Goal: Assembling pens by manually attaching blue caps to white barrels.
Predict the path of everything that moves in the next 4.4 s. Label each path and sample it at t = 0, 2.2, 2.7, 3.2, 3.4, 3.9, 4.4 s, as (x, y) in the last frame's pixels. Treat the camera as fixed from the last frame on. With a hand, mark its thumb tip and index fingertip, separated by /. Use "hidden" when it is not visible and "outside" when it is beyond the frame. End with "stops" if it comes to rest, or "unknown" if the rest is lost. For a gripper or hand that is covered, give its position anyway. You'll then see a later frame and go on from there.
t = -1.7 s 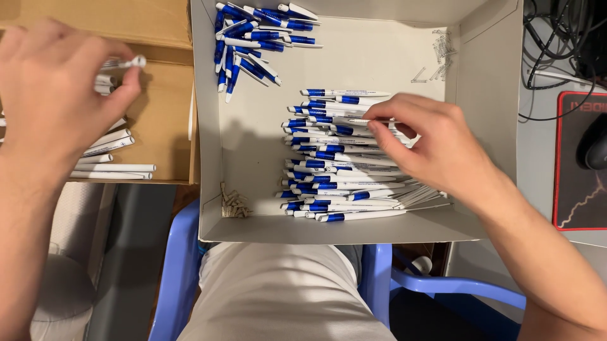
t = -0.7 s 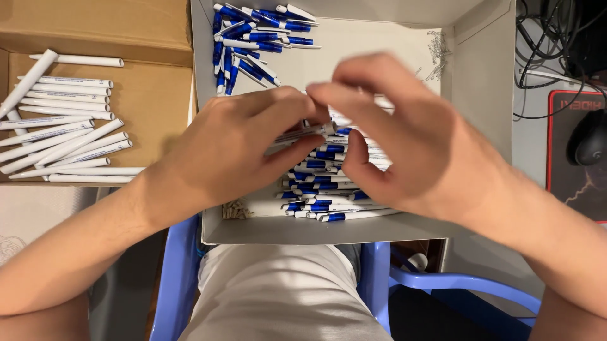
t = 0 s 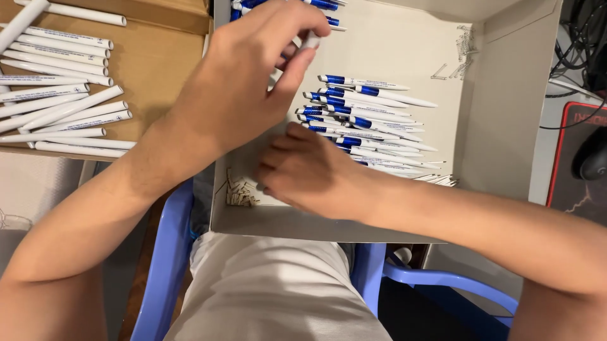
white pen barrel: (307, 43) hidden hidden hidden hidden (327, 30) (331, 29)
blue pen cap with white clip: hidden hidden hidden (414, 53) (408, 52) (403, 56) (401, 53)
small beige plastic pen insert: hidden hidden hidden (422, 56) (421, 55) (411, 77) hidden

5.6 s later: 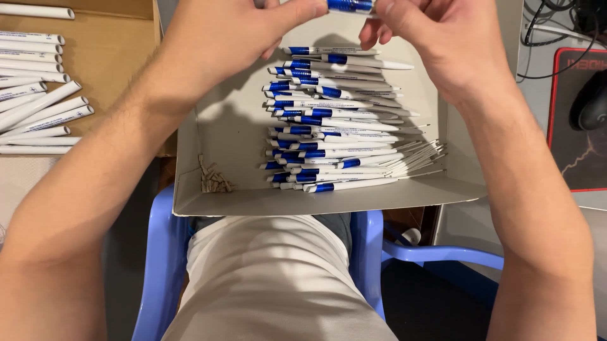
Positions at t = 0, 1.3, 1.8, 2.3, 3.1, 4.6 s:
white pen barrel: hidden (323, 32) (313, 25) (315, 29) (311, 25) (318, 25)
blue pen cap with white clip: (350, 6) hidden outside (374, 16) stops
left hand: (326, 2)/(274, 42) (333, 45)/(329, 27) (333, 24)/(332, 20) (337, 37)/(324, 24) (334, 37)/(324, 16) (340, 44)/(336, 15)

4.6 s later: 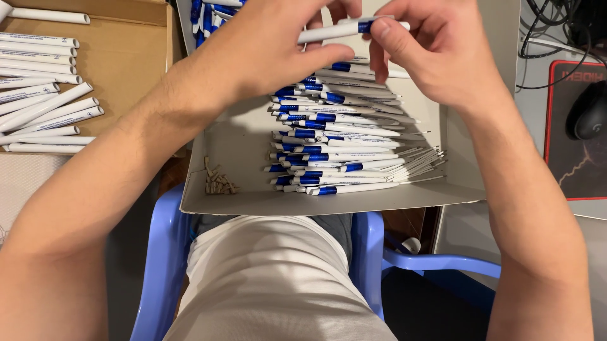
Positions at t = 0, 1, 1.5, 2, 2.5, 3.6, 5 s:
white pen barrel: (327, 33) (324, 31) (328, 34) (334, 32) (334, 34) (334, 75) (337, 86)
blue pen cap with white clip: (378, 26) (378, 21) (373, 29) (379, 27) (386, 21) (386, 71) (372, 85)
left hand: (349, 51)/(345, 24) (348, 41)/(339, 33) (351, 46)/(352, 26) (355, 51)/(356, 18) (356, 43)/(348, 40) (346, 87)/(347, 77) (350, 105)/(355, 80)
right hand: (372, 23)/(369, 42) (372, 30)/(373, 14) (380, 6)/(379, 57) (382, 10)/(383, 56) (372, 30)/(371, 18) (379, 78)/(376, 74) (377, 83)/(374, 96)

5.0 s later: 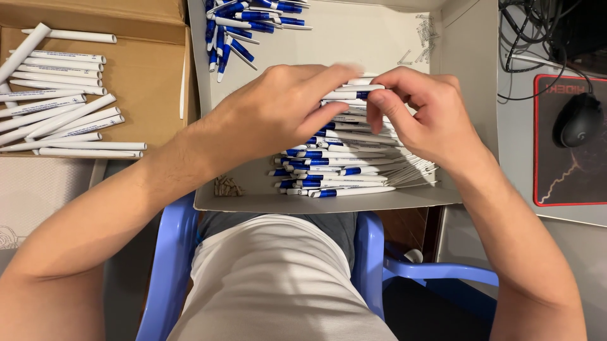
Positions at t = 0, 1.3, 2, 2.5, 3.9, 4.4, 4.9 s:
white pen barrel: (337, 95) (341, 84) (338, 88) (346, 90) (379, 115) (356, 144) hidden
blue pen cap with white clip: (367, 94) (377, 87) (388, 84) (400, 81) (381, 50) (319, 138) hidden
left hand: (347, 110)/(352, 89) (334, 111)/(338, 72) (316, 98)/(307, 119) (323, 101)/(322, 123) (252, 17)/(242, 34) (231, 52)/(239, 50) (242, 40)/(229, 48)
right hand: (371, 92)/(370, 103) (388, 76)/(389, 114) (379, 91)/(383, 67) (382, 93)/(387, 62) (381, 74)/(377, 39) (330, 157)/(326, 134) (419, 65)/(417, 61)

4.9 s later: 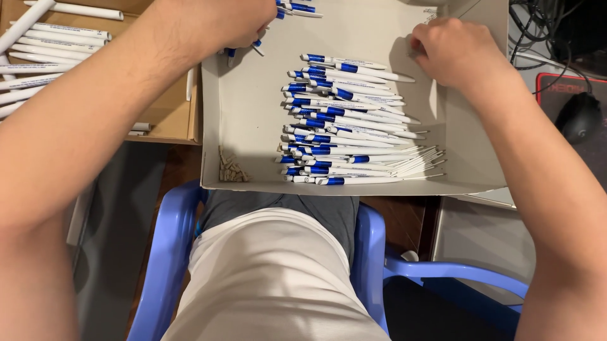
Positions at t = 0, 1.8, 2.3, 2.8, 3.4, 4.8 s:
thin white ink refill: hidden hidden (441, 111) (467, 39) outside (375, 58)
small metal spring: hidden hidden hidden hidden (390, 17) (355, 54)
right hand: (425, 55)/(423, 52) (424, 132)/(432, 125) (482, 105)/(475, 103) (492, 27)/(483, 21) outside/(423, 2) (373, 55)/(362, 49)

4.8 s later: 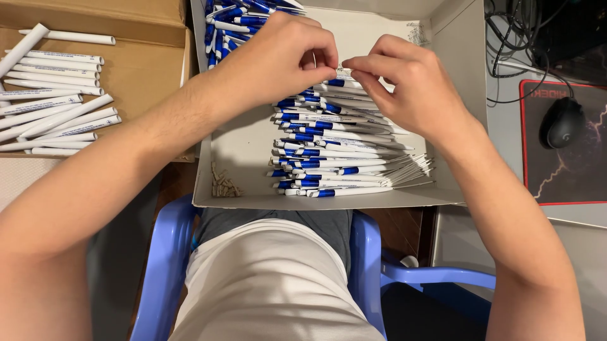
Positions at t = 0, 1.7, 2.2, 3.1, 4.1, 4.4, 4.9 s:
thin white ink refill: (358, 74) (366, 64) (372, 74) (375, 67) (355, 81) (349, 83) hidden
small metal spring: (340, 70) (348, 57) (346, 69) (352, 63) hidden hidden hidden
white pen barrel: (72, 37) (72, 37) (75, 38) (206, 14) (311, 76) (313, 82) (314, 72)
left hand: (336, 73)/(330, 76) outside (84, 42)/(78, 31) (212, 25)/(210, 4) (309, 80)/(322, 73) (316, 88)/(329, 82) (316, 85)/(330, 59)
right hand: (356, 71)/(345, 65) (366, 60)/(360, 69) (362, 75)/(364, 75) (371, 70)/(363, 70) (360, 81)/(352, 79) (355, 84)/(344, 81) (391, 38)/(373, 27)

